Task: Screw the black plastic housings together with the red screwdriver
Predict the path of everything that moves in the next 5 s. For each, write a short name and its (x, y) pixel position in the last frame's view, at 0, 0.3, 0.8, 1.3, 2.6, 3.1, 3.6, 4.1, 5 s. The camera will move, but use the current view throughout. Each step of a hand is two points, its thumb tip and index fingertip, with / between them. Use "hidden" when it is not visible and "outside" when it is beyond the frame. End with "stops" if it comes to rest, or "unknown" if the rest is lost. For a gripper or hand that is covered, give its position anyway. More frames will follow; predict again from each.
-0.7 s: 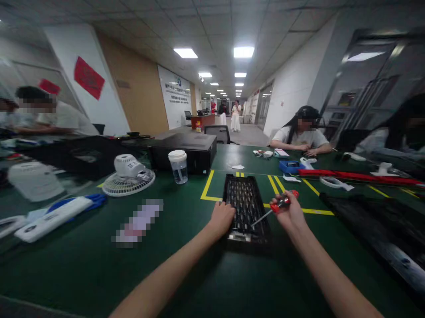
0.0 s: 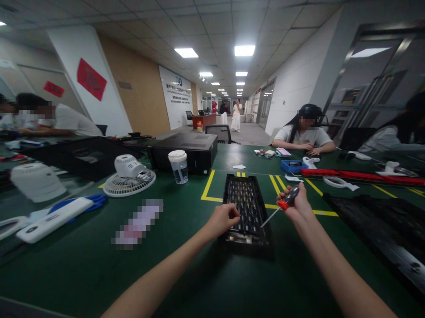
red and black screwdriver: (288, 202) (291, 201) (292, 202) (296, 204) (294, 206) (291, 207) (274, 193) (263, 198) (261, 198)
left hand: (239, 219)/(239, 219) (245, 224)/(244, 221) (247, 229)/(245, 225) (249, 234)/(250, 228) (248, 235)/(250, 231) (244, 236)/(248, 224) (224, 215)/(225, 209) stops

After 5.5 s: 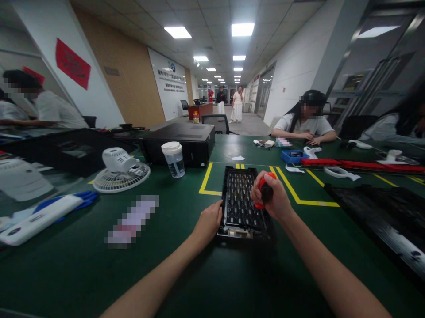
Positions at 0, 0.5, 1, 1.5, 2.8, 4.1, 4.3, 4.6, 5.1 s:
right hand: (265, 176)/(262, 186) (261, 181)/(258, 190) (273, 178)/(255, 187) (270, 181)/(254, 185) (268, 183)/(270, 183) (260, 185)/(268, 181) (258, 185)/(268, 182) (257, 184)/(269, 183) (259, 184)/(264, 179)

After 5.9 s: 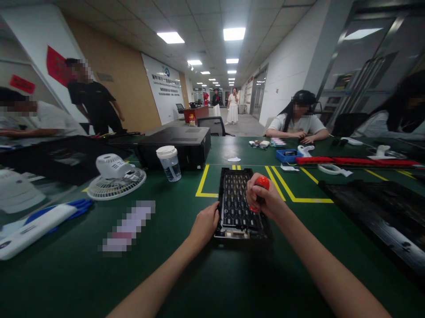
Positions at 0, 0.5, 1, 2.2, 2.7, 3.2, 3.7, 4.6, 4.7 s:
right hand: (252, 188)/(255, 189) (264, 177)/(249, 182) (263, 177)/(250, 183) (263, 180)/(252, 184) (262, 181)/(255, 184) (263, 182)/(259, 184) (262, 184)/(260, 183) (259, 186)/(260, 183) (259, 186)/(260, 183)

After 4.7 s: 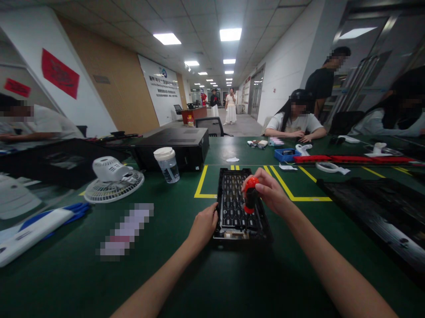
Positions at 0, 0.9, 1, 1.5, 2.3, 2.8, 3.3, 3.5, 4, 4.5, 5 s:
right hand: (256, 186)/(257, 183) (255, 187)/(256, 180) (254, 187)/(256, 179) (251, 187)/(252, 178) (248, 186)/(247, 183) (247, 187)/(250, 184) (246, 185)/(253, 184) (246, 185)/(254, 185) (247, 184)/(253, 183) (247, 184)/(249, 183) (246, 187)/(248, 186)

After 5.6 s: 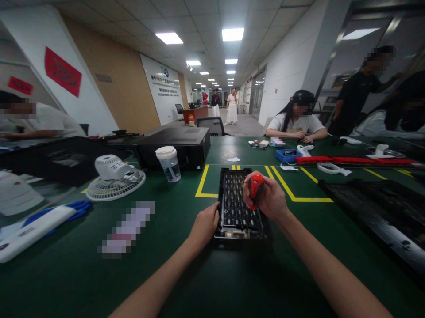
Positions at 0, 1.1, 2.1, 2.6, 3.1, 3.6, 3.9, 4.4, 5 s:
right hand: (264, 177)/(250, 181) (261, 181)/(251, 185) (260, 188)/(256, 186) (259, 189)/(249, 174) (260, 191)/(254, 179) (258, 193)/(258, 182) (256, 194)/(261, 185) (254, 193)/(261, 185) (249, 193)/(261, 186)

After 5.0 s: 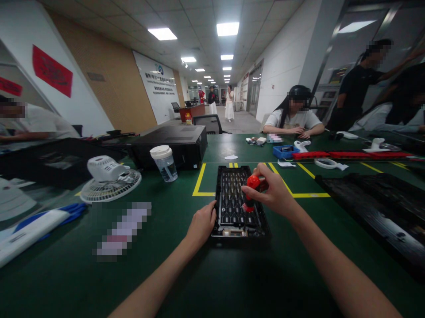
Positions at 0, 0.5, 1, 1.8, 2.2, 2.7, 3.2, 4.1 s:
right hand: (243, 191)/(255, 183) (244, 185)/(259, 182) (245, 180)/(261, 180) (246, 182)/(257, 180) (243, 182)/(242, 176) (259, 173)/(248, 185) (258, 180)/(248, 183) (262, 180)/(252, 180)

